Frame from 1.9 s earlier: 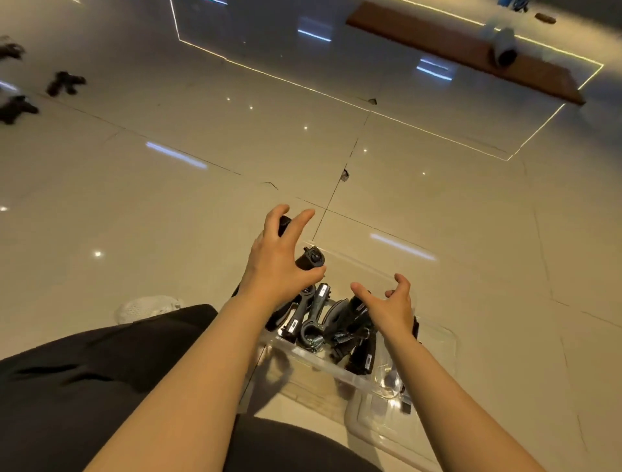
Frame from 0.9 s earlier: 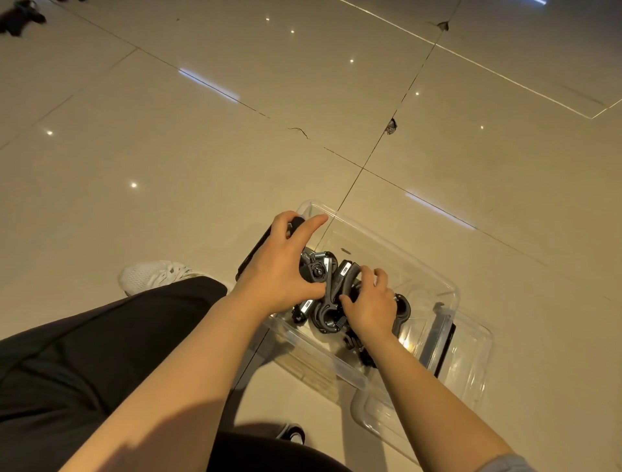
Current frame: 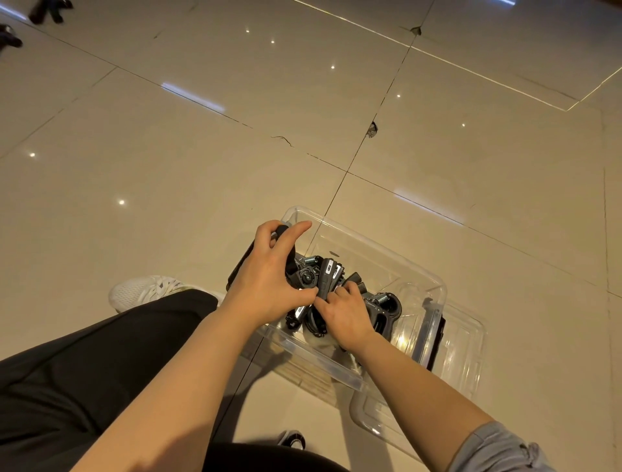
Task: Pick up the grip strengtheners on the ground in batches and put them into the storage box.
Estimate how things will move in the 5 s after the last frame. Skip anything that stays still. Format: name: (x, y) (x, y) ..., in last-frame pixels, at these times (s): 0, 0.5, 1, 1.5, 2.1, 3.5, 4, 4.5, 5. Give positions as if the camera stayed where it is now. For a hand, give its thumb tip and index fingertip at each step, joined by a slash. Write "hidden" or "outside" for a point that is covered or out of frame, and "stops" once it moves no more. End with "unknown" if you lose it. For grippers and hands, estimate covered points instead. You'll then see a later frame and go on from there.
black grip strengthener: (296, 263) (301, 262) (374, 278) (380, 273) (403, 303) (295, 277) (292, 280) (287, 282) (293, 291)
left hand: (314, 290)/(311, 219) (321, 293)/(318, 224) (386, 317)/(377, 250) (384, 323)/(402, 264) (381, 333)/(425, 306) (290, 330)/(270, 259) (282, 331)/(277, 273) (287, 335)/(272, 274) (277, 309)/(277, 263)
right hand: (339, 327)/(332, 314) (329, 303)/(323, 288) (371, 283)/(375, 271) (378, 296)/(393, 258) (428, 233)/(440, 188) (291, 263)/(305, 249) (287, 317)/(284, 290) (285, 292)/(285, 273) (352, 355)/(349, 339)

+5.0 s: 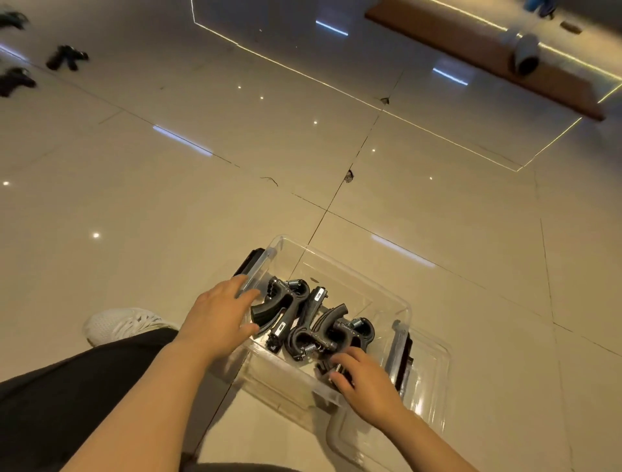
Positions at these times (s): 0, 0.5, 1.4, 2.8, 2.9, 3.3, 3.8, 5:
left hand: (263, 320)/(264, 280) (183, 345)/(180, 306) outside outside outside outside outside outside
right hand: (329, 368)/(326, 355) (247, 337)/(242, 307) outside outside outside outside outside outside

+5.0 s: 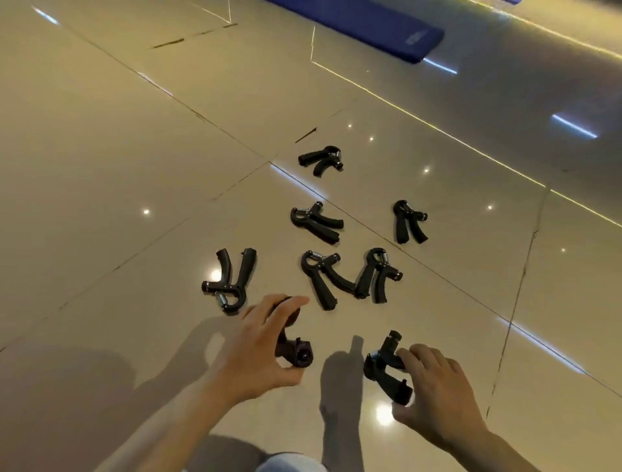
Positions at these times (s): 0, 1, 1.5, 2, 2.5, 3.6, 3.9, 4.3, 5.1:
black grip strengthener: (387, 367) hidden hidden hidden hidden outside outside outside hidden

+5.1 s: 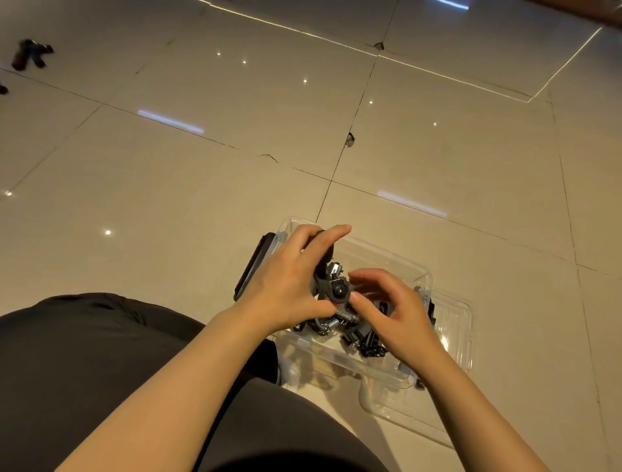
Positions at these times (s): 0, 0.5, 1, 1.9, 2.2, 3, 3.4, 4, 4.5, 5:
black grip strengthener: (330, 277) (327, 282) (338, 290) (339, 277) (334, 292) (343, 308) (347, 307) (370, 390) hidden hidden
left hand: (340, 301)/(351, 224) (318, 285)/(315, 211) (324, 296)/(319, 248) (332, 313)/(339, 236) (271, 273)/(262, 222) (283, 305)/(275, 259) (289, 294)/(285, 253) (256, 196)/(254, 162) outside outside
right hand: (348, 295)/(345, 272) (351, 273)/(353, 256) (359, 271)/(363, 258) (331, 296)/(334, 221) (341, 260)/(370, 234) (334, 290)/(348, 265) (344, 294)/(356, 265) (361, 229)/(357, 219) outside outside

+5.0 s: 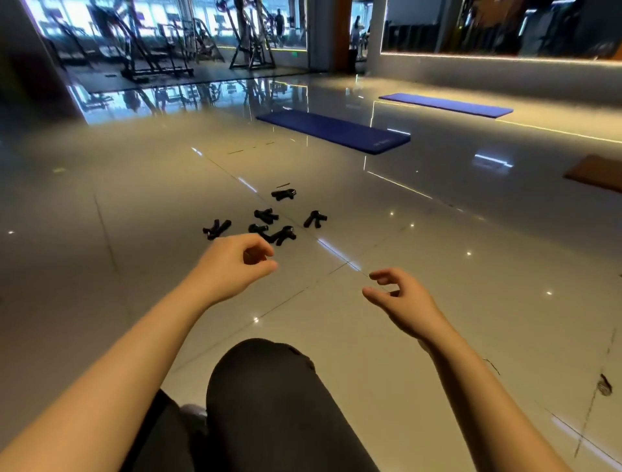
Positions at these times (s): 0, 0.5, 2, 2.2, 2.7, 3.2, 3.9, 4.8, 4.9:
black grip strengthener: (259, 231) (259, 231) (259, 231) (259, 231) (255, 231) (248, 236) (244, 223) stops
left hand: (277, 262)/(276, 251) (251, 226)/(253, 219) (216, 183)/(219, 180) (216, 200)/(217, 196) (217, 224)/(214, 221) (217, 236)/(224, 225) (229, 233)/(234, 221) (219, 225)/(224, 214) (220, 224)/(225, 212)
right hand: (363, 286)/(367, 272) (315, 249)/(320, 242) (249, 212)/(259, 209) (247, 225)/(256, 220) (247, 236)/(260, 225) (243, 240)/(255, 228) (238, 227)/(247, 217) (231, 223)/(240, 215) (232, 222)/(240, 213)

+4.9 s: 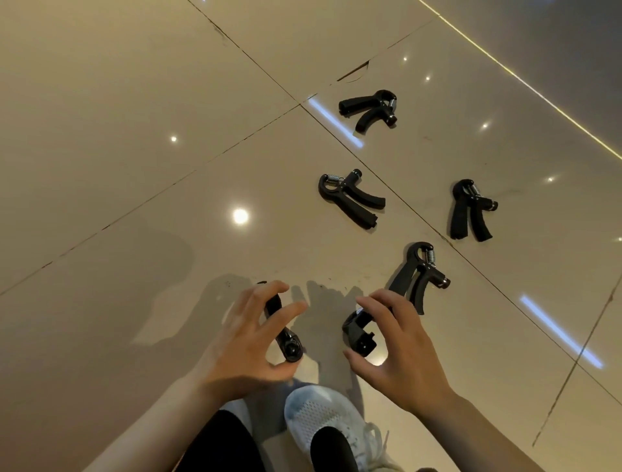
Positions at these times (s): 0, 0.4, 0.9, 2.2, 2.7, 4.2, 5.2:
black grip strengthener: (282, 328) (396, 439) hidden hidden hidden hidden hidden
black grip strengthener: (360, 330) outside hidden hidden hidden hidden outside
left hand: (298, 354)/(305, 301) (418, 468)/(434, 399) unknown
right hand: (345, 350)/(355, 297) outside/(529, 422) unknown

